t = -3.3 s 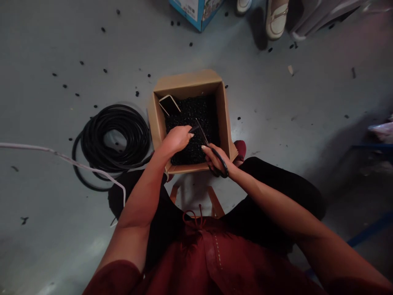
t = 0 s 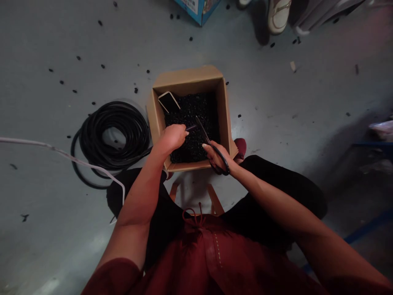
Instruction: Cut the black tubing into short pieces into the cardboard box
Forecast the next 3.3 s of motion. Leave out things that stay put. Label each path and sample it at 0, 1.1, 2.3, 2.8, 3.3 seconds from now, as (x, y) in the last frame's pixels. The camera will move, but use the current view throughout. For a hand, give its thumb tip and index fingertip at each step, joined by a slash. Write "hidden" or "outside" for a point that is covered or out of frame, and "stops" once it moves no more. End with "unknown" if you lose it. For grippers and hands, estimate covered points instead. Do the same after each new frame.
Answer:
black-handled scissors: (210, 144) (212, 138) hidden (210, 144) (215, 138)
long black tubing: (190, 129) (195, 119) (194, 124) (193, 127) (195, 116)
left hand: (187, 133)/(186, 137) (192, 122)/(192, 130) (192, 127)/(189, 135) (190, 130)/(188, 138) (191, 123)/(197, 121)
right hand: (202, 145)/(207, 151) (205, 139)/(202, 140) unknown

